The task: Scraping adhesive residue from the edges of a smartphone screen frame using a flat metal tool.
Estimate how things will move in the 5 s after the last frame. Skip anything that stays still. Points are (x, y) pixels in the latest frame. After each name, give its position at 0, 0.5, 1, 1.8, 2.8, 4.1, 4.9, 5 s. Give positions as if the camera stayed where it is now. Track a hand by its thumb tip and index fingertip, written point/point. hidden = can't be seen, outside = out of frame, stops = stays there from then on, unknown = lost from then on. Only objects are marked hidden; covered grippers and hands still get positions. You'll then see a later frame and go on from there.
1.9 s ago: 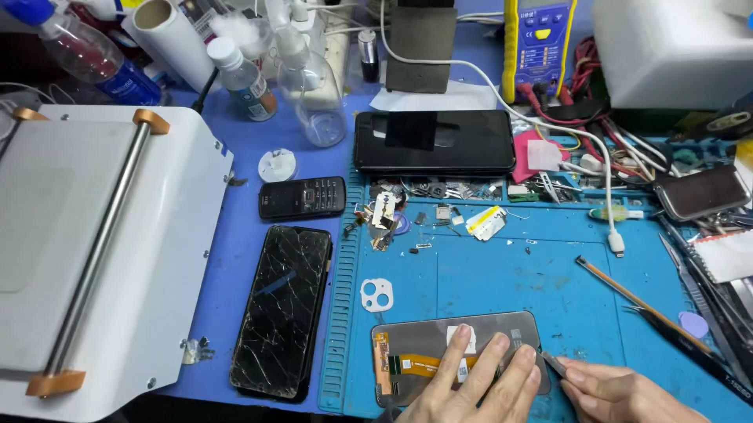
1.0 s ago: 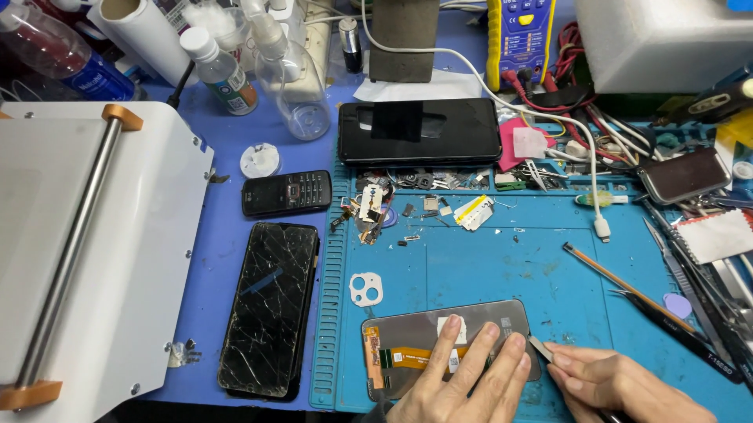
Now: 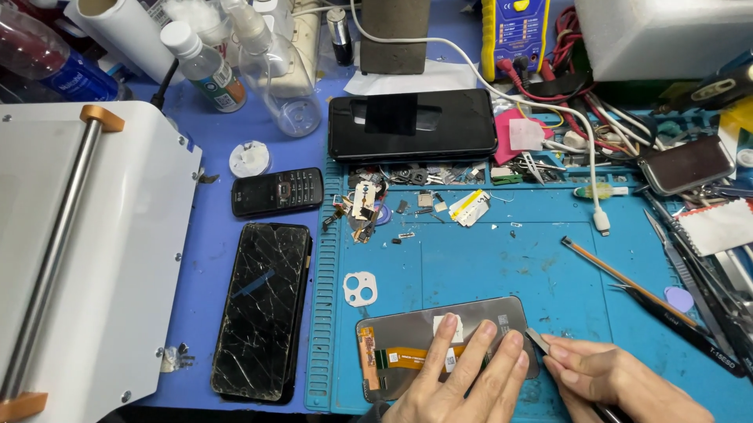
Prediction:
flat metal scraping tool: (598, 402) outside (621, 417) (613, 406) (606, 403) outside outside outside
left hand: (507, 382)/(517, 360) (503, 394)/(513, 353) (502, 380)/(512, 343) (503, 381)/(514, 345) (514, 386)/(502, 377) (506, 384)/(496, 372) stops
right hand: (559, 350)/(555, 334) (555, 377)/(568, 374) (566, 370)/(581, 394) (562, 366)/(579, 375) (552, 364)/(568, 368) (545, 397)/(547, 380) (549, 393)/(561, 391) (552, 391)/(564, 392)

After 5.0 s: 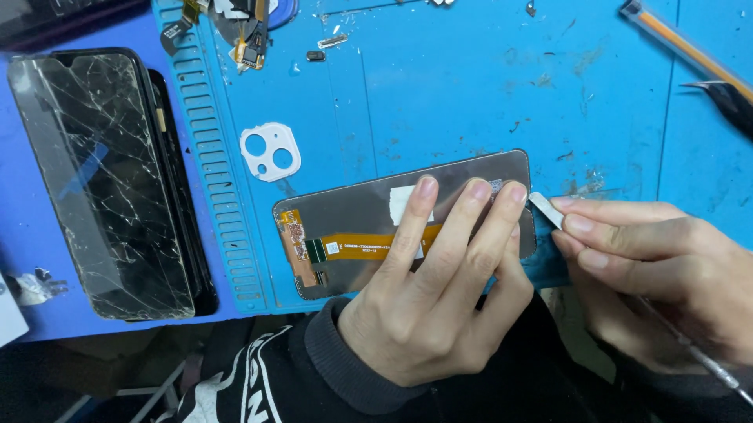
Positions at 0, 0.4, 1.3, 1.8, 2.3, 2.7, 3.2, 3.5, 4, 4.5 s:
flat metal scraping tool: (645, 302) (645, 301) (645, 309) (642, 303) (639, 301) (635, 302) (637, 300) (632, 304) (639, 308) (629, 302)
right hand: (562, 245)/(589, 254) (575, 235)/(582, 250) (572, 248)/(603, 254) (559, 247)/(586, 261) (556, 243)/(585, 248) (550, 244)/(577, 251) (558, 251)/(583, 254) (549, 249)/(576, 247) (550, 257)/(576, 255) (554, 244)/(581, 238)

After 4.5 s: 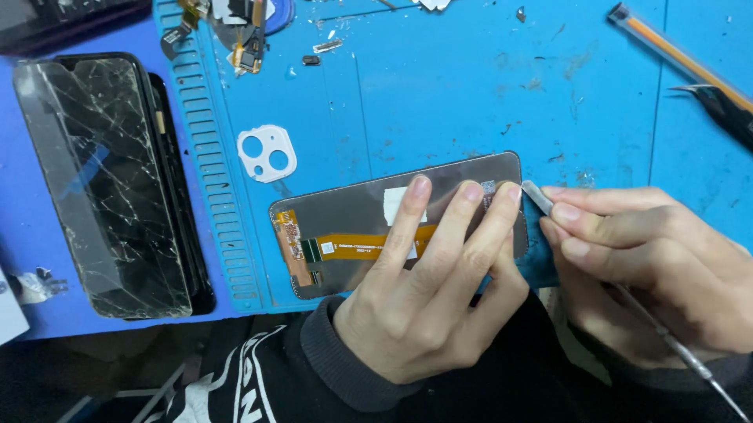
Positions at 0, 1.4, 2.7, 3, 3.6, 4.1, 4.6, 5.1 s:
phone screen panel with orange flex cable: (399, 226) (404, 228) (400, 235) (401, 250) (397, 234) (400, 240) (400, 243) (391, 239)
flat metal scraping tool: (629, 300) (642, 297) (642, 296) (638, 314) (620, 268) (629, 278) (633, 283) (648, 310)
left hand: (503, 267)/(486, 253) (512, 268)/(489, 259) (510, 270)/(492, 262) (504, 264)/(488, 260) (490, 238)/(485, 213) (511, 234)/(489, 254) (510, 240)/(494, 259) (501, 249)/(482, 255)
right hand: (555, 242)/(582, 235) (568, 244)/(595, 240) (572, 233)/(611, 236) (554, 256)/(558, 260) (547, 212)/(579, 232) (544, 231)/(566, 236) (550, 236)/(569, 244) (540, 236)/(570, 236)

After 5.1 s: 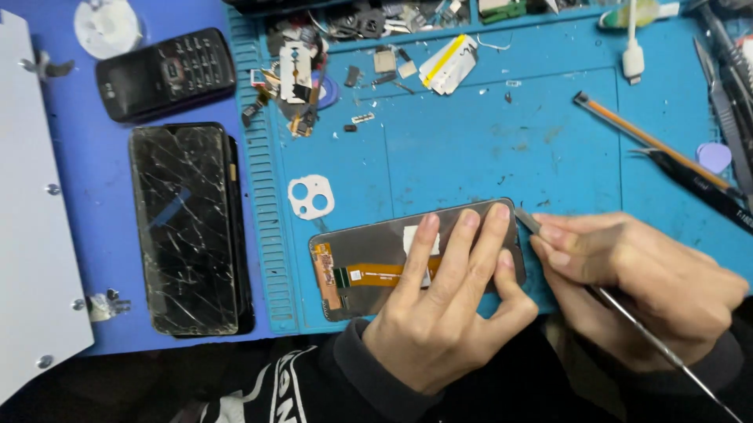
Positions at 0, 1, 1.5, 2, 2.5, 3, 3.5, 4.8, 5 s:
flat metal scraping tool: (624, 315) (597, 297) (603, 299) (601, 300) (601, 295) (598, 289) (642, 292) (623, 289) (619, 284)
right hand: (538, 258)/(560, 257) (532, 249)/(550, 242) (536, 249)/(558, 247) (532, 254)/(551, 248) (532, 252)/(551, 256) (533, 243)/(551, 243) (574, 249)/(589, 256) (558, 253)/(580, 249) (547, 249)/(577, 258)

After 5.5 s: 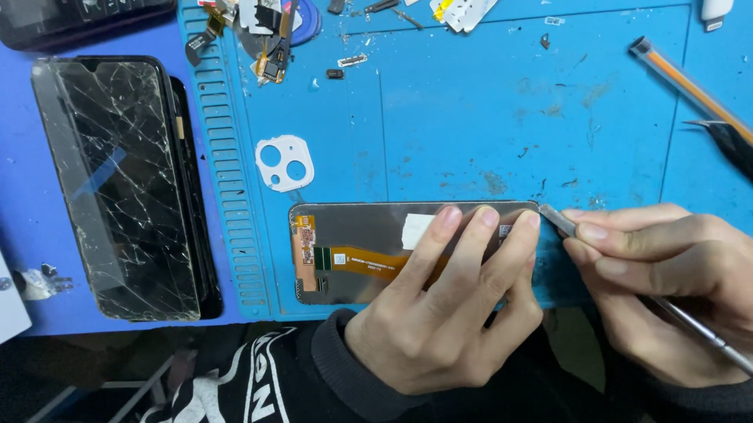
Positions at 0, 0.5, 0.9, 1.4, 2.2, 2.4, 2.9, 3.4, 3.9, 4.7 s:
flat metal scraping tool: (662, 302) (660, 290) (664, 288) (657, 295) (679, 303) (659, 293) (673, 236) (676, 225) (670, 230) (676, 233)
left hand: (517, 283)/(505, 267) (515, 286)/(500, 270) (519, 283)/(503, 273) (517, 292)/(497, 283) (509, 284)/(501, 272) (511, 287)/(493, 277) (508, 282)/(490, 276) (495, 278)/(475, 281) (491, 278)/(475, 285) (495, 277)/(477, 288)
right hand: (573, 237)/(628, 264) (568, 237)/(612, 264) (575, 241)/(625, 264) (569, 246)/(613, 267) (583, 254)/(623, 276) (569, 244)/(617, 269) (597, 241)/(605, 244) (612, 217)/(645, 220) (607, 224)/(595, 219) (596, 218)/(590, 213)

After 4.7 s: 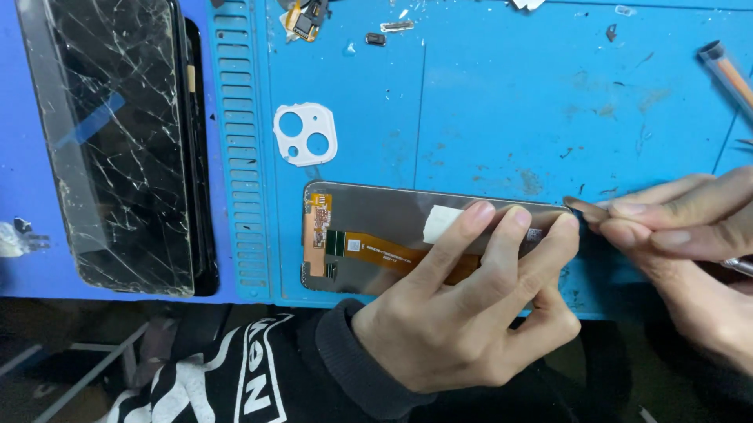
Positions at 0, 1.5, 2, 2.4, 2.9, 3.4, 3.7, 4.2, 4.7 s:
flat metal scraping tool: (704, 254) (704, 259) (706, 254) (709, 260) (706, 262) (702, 255) (684, 247) (691, 264) (749, 248)
left hand: (531, 286)/(508, 295) (534, 289)/(518, 297) (546, 284)/(515, 296) (542, 288)/(518, 294) (557, 294)/(523, 301) (522, 257)/(529, 245) (531, 253)/(532, 243) (525, 262)/(515, 258) (532, 272)/(538, 264)
right hand: (621, 231)/(615, 226) (615, 230)/(624, 238) (615, 231)/(606, 229) (608, 230)/(646, 236) (615, 239)/(664, 244) (598, 214)/(650, 237) (604, 218)/(649, 235) (610, 222)/(655, 246) (680, 188)/(713, 233)

